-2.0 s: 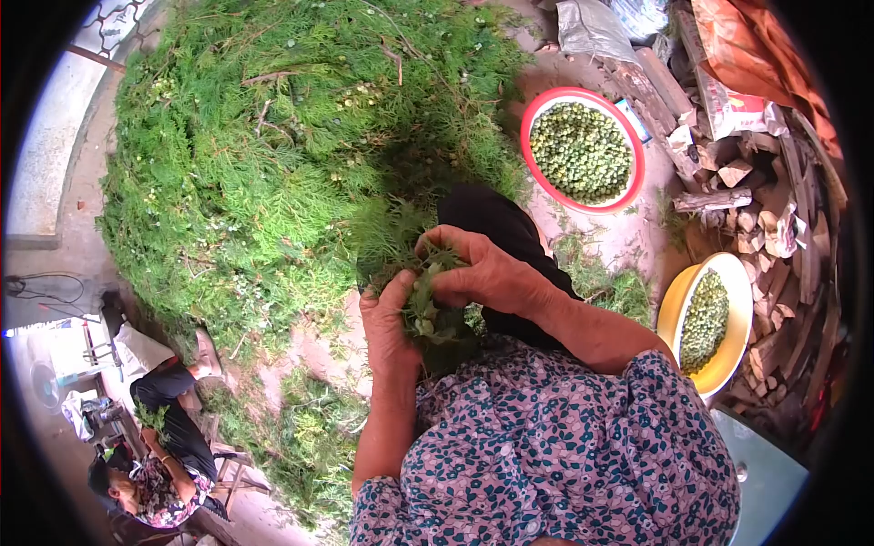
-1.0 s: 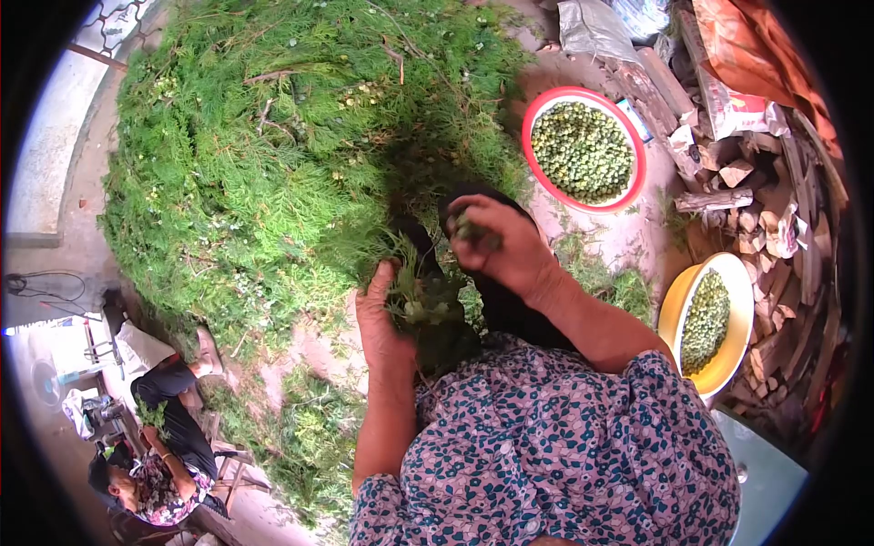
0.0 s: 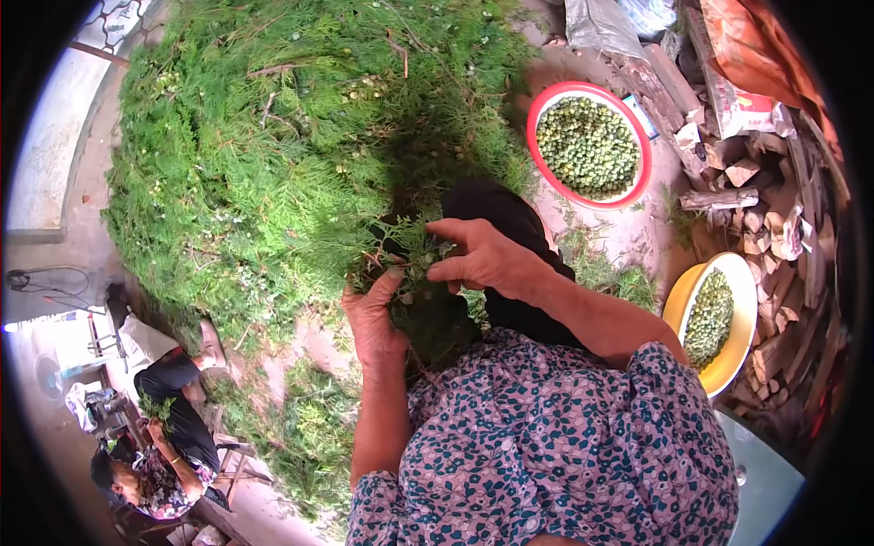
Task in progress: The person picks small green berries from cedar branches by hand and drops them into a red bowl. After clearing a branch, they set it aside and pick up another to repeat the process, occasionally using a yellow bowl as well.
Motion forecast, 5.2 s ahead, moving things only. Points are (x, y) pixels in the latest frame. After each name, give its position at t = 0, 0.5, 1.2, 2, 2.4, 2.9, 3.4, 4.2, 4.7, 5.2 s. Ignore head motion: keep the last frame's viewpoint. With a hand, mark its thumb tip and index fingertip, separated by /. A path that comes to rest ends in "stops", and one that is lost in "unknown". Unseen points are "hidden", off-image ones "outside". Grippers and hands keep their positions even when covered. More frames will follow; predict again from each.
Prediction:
green cedar branch: (399, 280) (394, 278) (400, 273) (404, 273) (393, 292) stops
handful of green berries: hidden (420, 254) (427, 253) (536, 156) hidden hidden hidden hidden hidden hidden
left hand: (398, 269)/(379, 248) (406, 265)/(405, 253) (410, 265)/(412, 253) (387, 271)/(382, 258) (373, 294)/(366, 275) (387, 297)/(369, 279) (380, 289)/(377, 281) (388, 294)/(367, 273) (390, 297)/(373, 279) (382, 296)/(367, 282)
right hand: (438, 265)/(428, 249) (419, 270)/(409, 253) (419, 270)/(410, 258) (561, 134)/(532, 136) (618, 122)/(609, 122) (412, 279)/(405, 263) (406, 261)/(400, 247) (399, 296)/(397, 287) (401, 294)/(396, 287) (400, 301)/(394, 288)

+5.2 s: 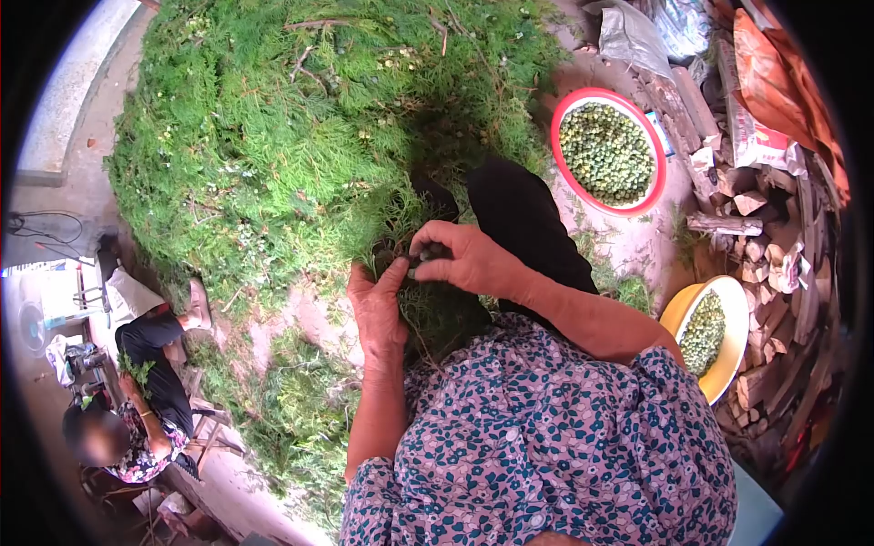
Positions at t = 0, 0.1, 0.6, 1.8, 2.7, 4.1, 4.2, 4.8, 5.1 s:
green cedar branch: (410, 262) (410, 262) (416, 265) (422, 268) (431, 268) (433, 281) (432, 285) (422, 292) (422, 274)
handful of green berries: (430, 253) (426, 258) (444, 237) (428, 218) hidden hidden hidden hidden hidden
handful of green berries: hidden hidden hidden hidden hidden hidden hidden (426, 262) (467, 187)
left hand: (403, 261)/(388, 245) (404, 261)/(389, 245) (398, 257)/(386, 241) (411, 234)/(414, 234) (425, 240)/(425, 240) (414, 298)/(400, 278) (414, 296)/(400, 277) (409, 287)/(406, 278) (399, 271)/(394, 262)
right hand: (423, 267)/(418, 253) (418, 273)/(414, 251) (442, 241)/(437, 241) (423, 228)/(423, 210) (428, 226)/(427, 213) (527, 205)/(523, 194) (467, 265)/(462, 242) (425, 278)/(423, 258) (473, 189)/(461, 180)

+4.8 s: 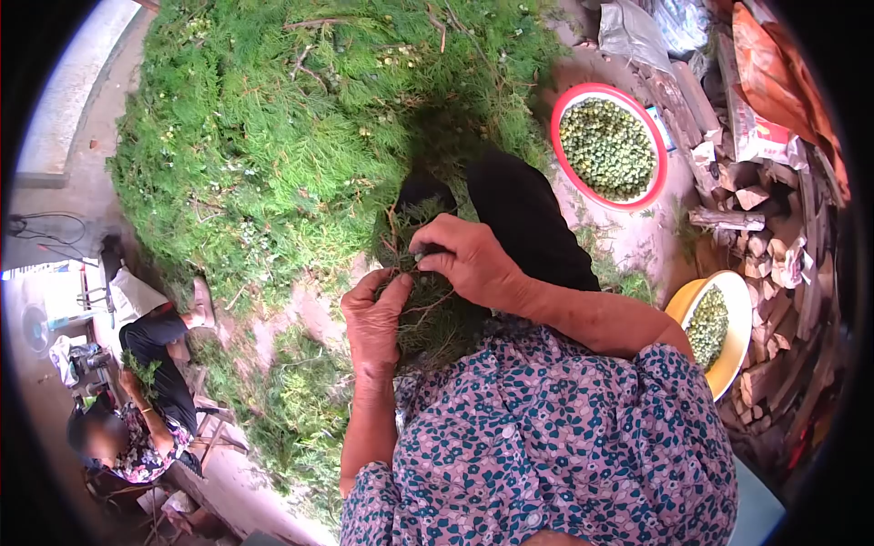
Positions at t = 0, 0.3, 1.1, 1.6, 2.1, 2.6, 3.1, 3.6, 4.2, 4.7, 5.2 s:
green cedar branch: (421, 284) (420, 265) (420, 259) (420, 254) (430, 264) (415, 256) (422, 265) (417, 257) (417, 265) stops
handful of green berries: (423, 254) (462, 178) (423, 227) (433, 220) (444, 212) (454, 204) (430, 237) (451, 215) (449, 217) hidden hidden
left hand: (407, 279)/(405, 270) (397, 262)/(392, 254) (408, 241)/(411, 236) (394, 240)/(400, 238) (418, 253)/(415, 240) (393, 250)/(384, 239) (408, 250)/(396, 239) (397, 248)/(390, 242) (416, 253)/(406, 241) (393, 255)/(375, 253) (392, 269)/(377, 264)
right hand: (423, 270)/(420, 250) (469, 179)/(456, 172) (430, 244)/(422, 210) (451, 218)/(448, 218) (437, 234)/(441, 220) (471, 186)/(459, 186) (429, 252)/(428, 226) (453, 224)/(446, 212) (436, 231)/(434, 227) (427, 232)/(431, 225) (443, 207)/(436, 206)

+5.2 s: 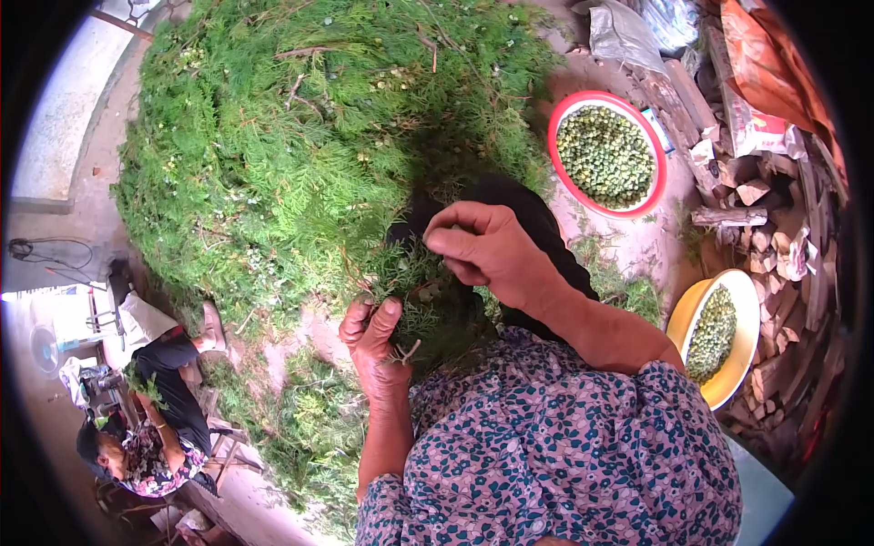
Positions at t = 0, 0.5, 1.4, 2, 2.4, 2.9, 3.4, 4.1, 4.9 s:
green cedar branch: (410, 298) (416, 294) (418, 273) (416, 293) (408, 279) (415, 277) (388, 292) (421, 291) (454, 269)
handful of green berries: hidden hidden hidden (423, 260) (454, 236) (459, 240) (464, 243) (435, 233) (548, 157)
left hand: (392, 302)/(378, 297) (397, 300)/(386, 302) (380, 268)/(360, 249) (400, 271)/(379, 251) (381, 275)/(366, 258) (396, 277)/(382, 258) (370, 269)/(353, 264) (418, 269)/(396, 250) (422, 254)/(420, 238)
right hand: (437, 242)/(431, 240) (470, 211)/(466, 211) (580, 146)/(570, 146) (431, 268)/(424, 248) (458, 231)/(446, 226) (430, 254)/(421, 255) (471, 241)/(455, 251) (448, 229)/(431, 221) (563, 157)/(545, 149)

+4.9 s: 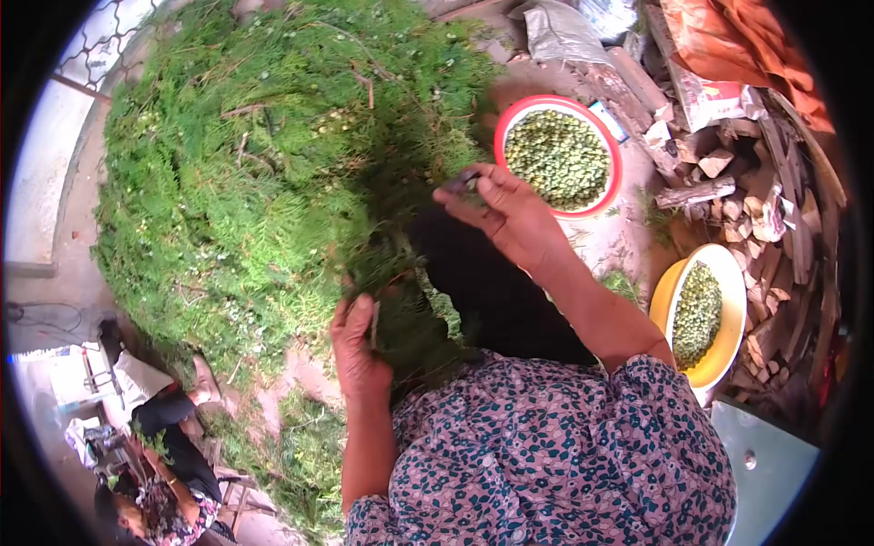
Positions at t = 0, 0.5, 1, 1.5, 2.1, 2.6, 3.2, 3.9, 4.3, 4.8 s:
green cedar branch: (396, 307) (389, 309) (389, 309) (397, 309) (389, 317) (393, 317) (380, 323) (365, 327) (373, 324) (364, 335)
left hand: (362, 298)/(361, 282) (384, 290)/(372, 270) (352, 301)/(357, 286) (351, 302)/(367, 284) (354, 302)/(362, 286) (370, 307)/(367, 293) (342, 317)/(348, 306) (332, 319)/(331, 319) (341, 318)/(341, 311) (331, 331)/(331, 324)
right hand: (487, 181)/(468, 176) (392, 271)/(380, 261) (560, 152)/(545, 147) (440, 231)/(427, 234) (416, 309)/(398, 302) (414, 281)/(410, 277) (403, 285)/(399, 295) (415, 266)/(402, 266) (394, 309)/(383, 302) (423, 271)/(417, 266)

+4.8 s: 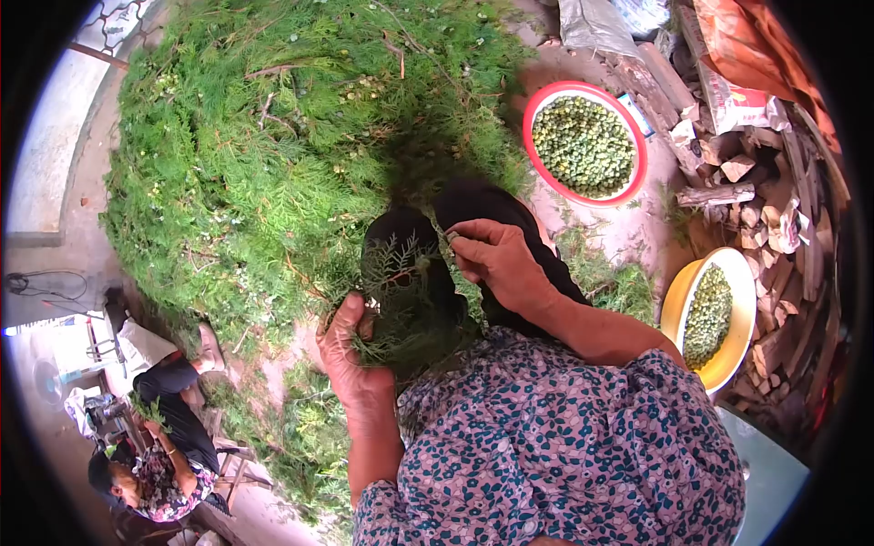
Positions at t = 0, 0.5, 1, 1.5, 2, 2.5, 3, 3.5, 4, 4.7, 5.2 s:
green cedar branch: (391, 303) (394, 297) (416, 285) (400, 289) (285, 311) (235, 317) (299, 422) hidden hidden hidden hidden
left hand: (356, 296)/(356, 290) (357, 292)/(357, 285) (385, 284)/(376, 279) (344, 281)/(321, 278) (212, 298)/(225, 305) (187, 332)/(192, 310) (307, 459)/(306, 457) (350, 521)/(355, 519) (250, 290)/(235, 278) (273, 209)/(280, 203) (262, 211)/(271, 206)
right hand: (458, 240)/(450, 235) (435, 261)/(421, 252) (520, 179)/(516, 179) (608, 141)/(631, 126) (605, 127)/(598, 127) (440, 156)/(430, 152) (422, 187)/(415, 186) (449, 178)/(442, 174) (460, 175)/(454, 172) (473, 257)/(461, 250) (450, 259)/(452, 255)

